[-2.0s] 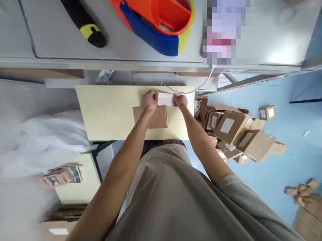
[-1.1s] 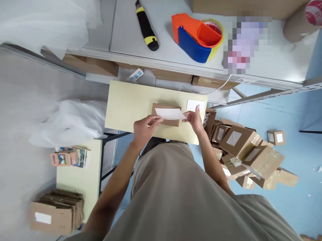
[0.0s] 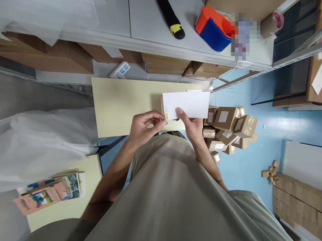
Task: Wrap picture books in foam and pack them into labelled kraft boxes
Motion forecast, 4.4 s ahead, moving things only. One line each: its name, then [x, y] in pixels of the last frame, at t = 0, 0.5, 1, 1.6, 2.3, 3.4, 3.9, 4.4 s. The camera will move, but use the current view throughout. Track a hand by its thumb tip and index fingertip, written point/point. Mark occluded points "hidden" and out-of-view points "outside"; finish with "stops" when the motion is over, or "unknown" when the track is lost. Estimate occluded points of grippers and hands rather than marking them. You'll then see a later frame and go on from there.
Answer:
white adhesive label: [186, 105] [158, 115] [184, 118] [226, 113] [241, 106] [249, 109] [234, 103] [209, 102]
left hand: [168, 121]/[165, 122] [158, 124]/[155, 126] [187, 124]/[185, 126] [219, 114]/[216, 115] [207, 111]/[208, 111] [218, 105]/[218, 105] [235, 102]/[226, 105] [207, 103]/[201, 106]
right hand: [177, 108]/[176, 109] [174, 119]/[178, 115] [189, 123]/[187, 126] [236, 114]/[233, 115] [252, 107]/[246, 110] [255, 109]/[248, 113] [237, 106]/[231, 111] [222, 105]/[218, 107]

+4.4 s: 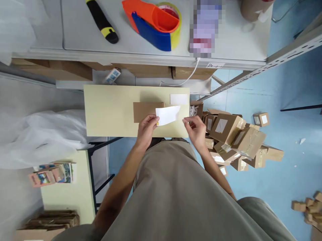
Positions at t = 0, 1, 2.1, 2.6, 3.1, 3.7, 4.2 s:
white adhesive label: [168, 115] [138, 120] [150, 113] [150, 113] [148, 113] [145, 114] [144, 113]
left hand: [159, 117]/[156, 120] [129, 119]/[130, 121] [140, 113]/[142, 115] stops
right hand: [183, 120]/[182, 121] [145, 122]/[151, 127] [160, 115]/[160, 117] [158, 108]/[159, 108] [151, 111]/[153, 111] [143, 109]/[149, 113] [138, 110]/[147, 111]

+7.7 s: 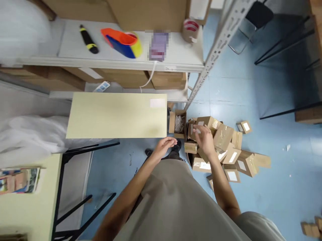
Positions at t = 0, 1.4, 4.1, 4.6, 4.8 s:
small pink picture book with tree cover: [7, 183] [7, 183] outside outside outside
stack of picture books: [20, 181] [20, 181] [8, 188] [10, 189] outside
left hand: [176, 139]/[176, 141] outside [3, 196]/[12, 195] [11, 195]/[18, 191] outside/[10, 191]
right hand: [193, 129]/[191, 127] outside [11, 197]/[24, 184] outside/[14, 190] outside

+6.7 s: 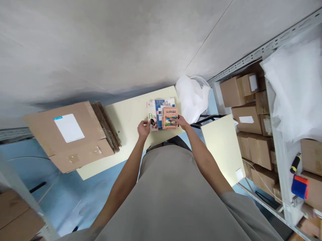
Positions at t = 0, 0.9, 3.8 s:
green and pink picture book: [152, 115] [134, 116] hidden
left hand: [149, 122]/[149, 123] [132, 120]/[130, 122] [160, 120]/[157, 114]

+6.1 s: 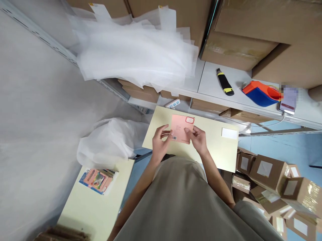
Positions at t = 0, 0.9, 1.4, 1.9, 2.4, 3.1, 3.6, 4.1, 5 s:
small pink picture book with tree cover: [182, 129] [178, 128] [174, 134] [174, 139] [172, 136] [175, 136] [174, 133] [163, 126] [138, 110]
left hand: [174, 132]/[172, 127] [180, 139]/[179, 131] [166, 136]/[166, 132] [166, 141]/[164, 139] [161, 139]/[163, 134] [163, 134]/[165, 138] [167, 135]/[165, 130] [157, 128]/[159, 125] [126, 98]/[131, 97]
right hand: [185, 129]/[183, 131] [181, 132]/[178, 129] [182, 137]/[178, 132] [183, 140]/[181, 140] [182, 138]/[181, 130] [186, 136]/[185, 142] [179, 138]/[180, 135] [168, 131]/[167, 128] [142, 101]/[143, 102]

